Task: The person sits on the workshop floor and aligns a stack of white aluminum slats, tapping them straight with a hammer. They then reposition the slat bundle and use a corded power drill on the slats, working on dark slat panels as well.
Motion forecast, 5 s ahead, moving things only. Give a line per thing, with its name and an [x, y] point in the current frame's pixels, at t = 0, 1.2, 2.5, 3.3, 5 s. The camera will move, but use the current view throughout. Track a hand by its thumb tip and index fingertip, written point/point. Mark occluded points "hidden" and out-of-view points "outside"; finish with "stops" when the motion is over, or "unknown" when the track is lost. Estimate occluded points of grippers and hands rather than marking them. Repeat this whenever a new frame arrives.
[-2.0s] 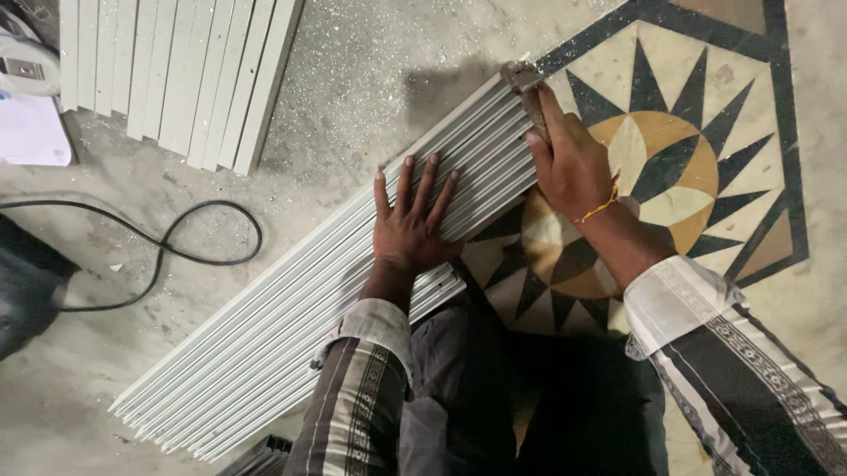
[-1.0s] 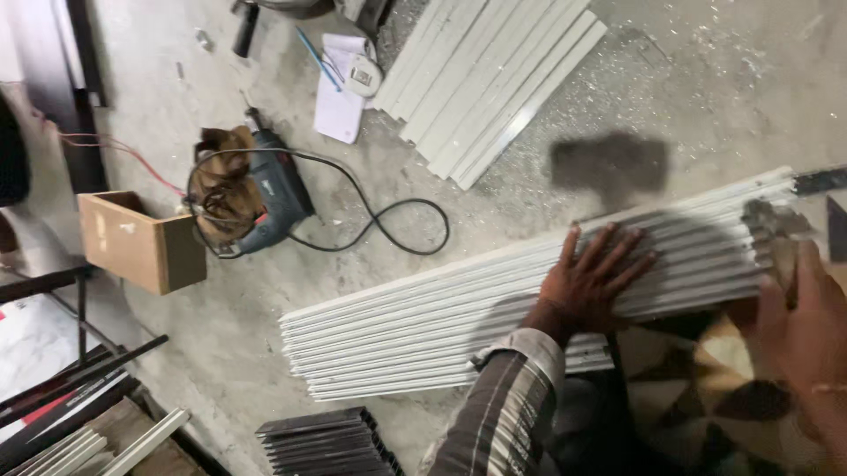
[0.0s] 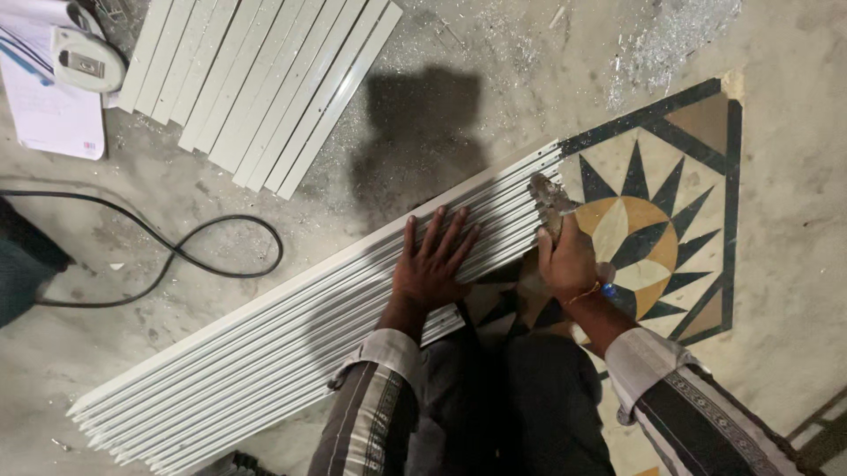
wooden-handled hammer: [562, 245] [573, 221] [289, 290] [276, 302] hidden
left hand: [477, 284]/[481, 222] [449, 294]/[393, 247] [266, 335]/[201, 326] [278, 339]/[219, 324] unknown
right hand: [539, 226]/[559, 197] [550, 207]/[572, 167] [266, 296]/[254, 272] [259, 315]/[243, 277] unknown

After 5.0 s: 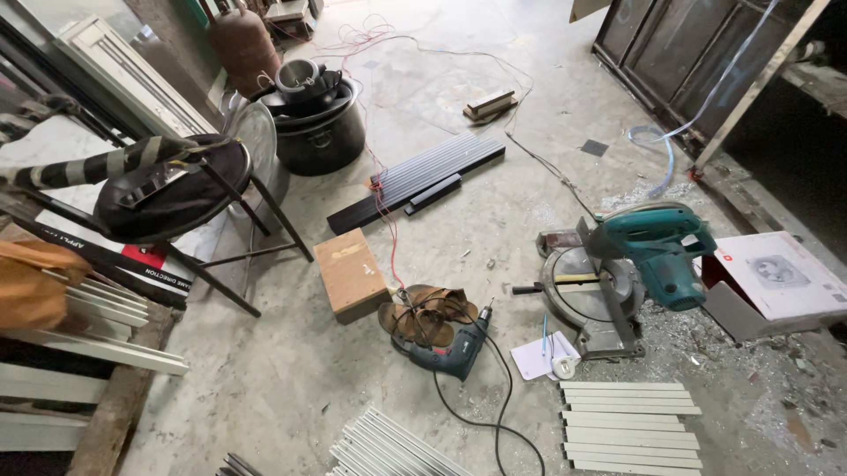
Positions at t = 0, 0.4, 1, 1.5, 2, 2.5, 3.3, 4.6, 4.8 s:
wooden-handled hammer: hidden hidden outside outside [344, 457] [345, 462] [347, 460] [360, 461] [344, 456]

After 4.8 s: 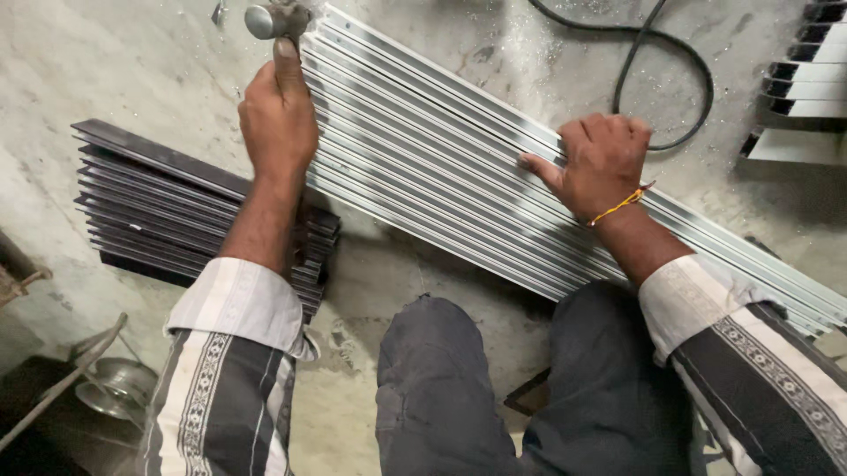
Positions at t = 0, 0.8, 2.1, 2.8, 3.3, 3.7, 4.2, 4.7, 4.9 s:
wooden-handled hammer: [290, 95] [267, 89] [282, 116] [263, 108] [301, 126] [314, 128] [280, 128] [287, 134] [277, 134]
left hand: [292, 46]/[306, 92] [304, 60]/[281, 70] [287, 67]/[290, 107] [288, 71]/[274, 88] [313, 79]/[307, 115] [319, 79]/[326, 120] [276, 79]/[295, 119] [298, 90]/[294, 119] [298, 92]/[286, 113]

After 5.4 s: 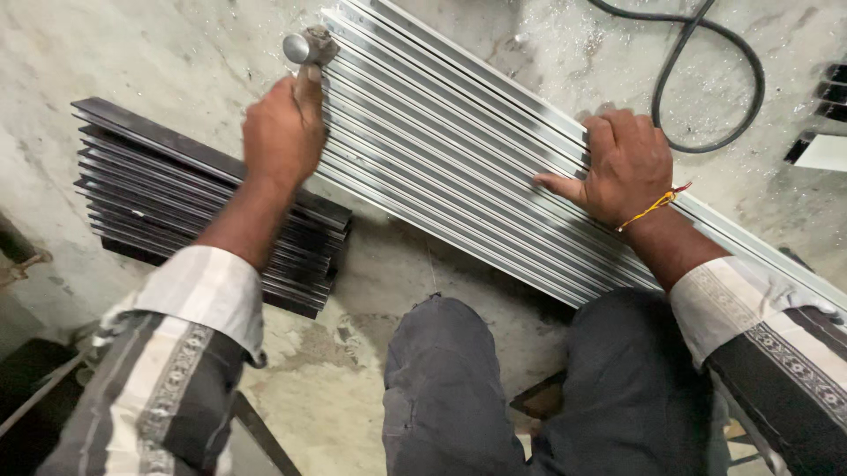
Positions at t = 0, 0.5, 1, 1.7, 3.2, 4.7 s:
wooden-handled hammer: [298, 115] [324, 128] [294, 131] [283, 130] [303, 130] [289, 144]
left hand: [317, 70]/[310, 101] [334, 81]/[332, 111] [291, 83]/[308, 119] [294, 83]/[294, 97] [306, 84]/[315, 125] [300, 99]/[300, 129]

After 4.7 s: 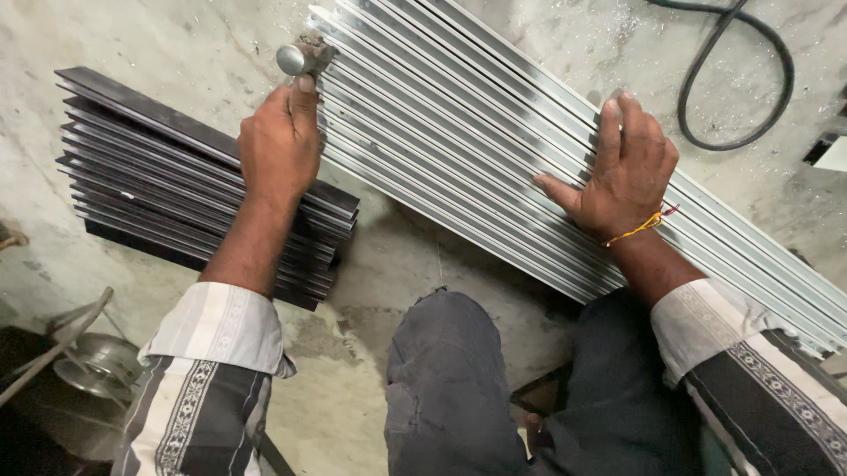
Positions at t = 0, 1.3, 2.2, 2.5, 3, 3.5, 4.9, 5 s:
wooden-handled hammer: [296, 126] [323, 134] [298, 134] [284, 130] [305, 136] [312, 142] [231, 118] [231, 117]
left hand: [311, 77]/[307, 110] [340, 87]/[331, 118] [309, 86]/[307, 113] [309, 89]/[293, 103] [320, 95]/[308, 108] [325, 96]/[315, 113] [274, 92]/[252, 92] [273, 90]/[254, 94]
right hand: [538, 181]/[608, 106] [536, 179]/[606, 107] [516, 203]/[545, 137] [495, 231]/[503, 161] stops

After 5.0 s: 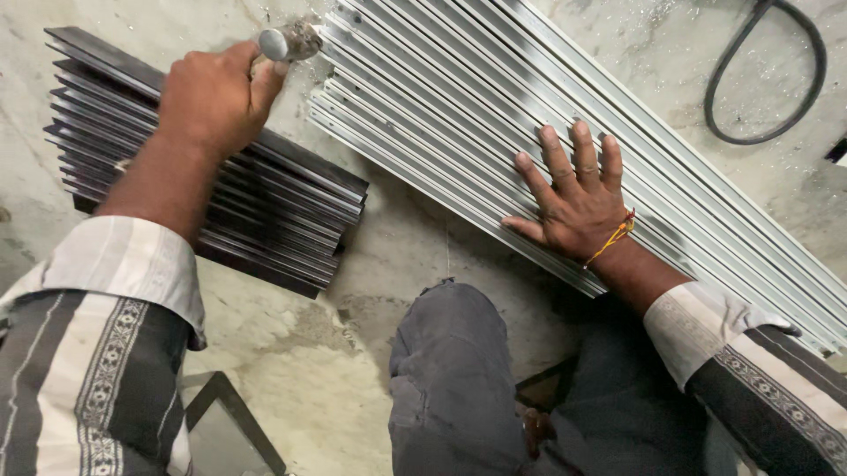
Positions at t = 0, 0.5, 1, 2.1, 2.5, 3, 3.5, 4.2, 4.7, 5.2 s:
wooden-handled hammer: [236, 90] [295, 127] [311, 128] [278, 138] [292, 142] [332, 161] [343, 166] [298, 164] [251, 143] [308, 168]
left hand: [282, 62]/[260, 67] [311, 79]/[298, 106] [317, 79]/[324, 114] [316, 105]/[295, 106] [320, 105]/[301, 111] [341, 118]/[330, 135] [352, 124]/[345, 135] [314, 122]/[307, 140] [300, 116]/[278, 103] [320, 124]/[318, 140]

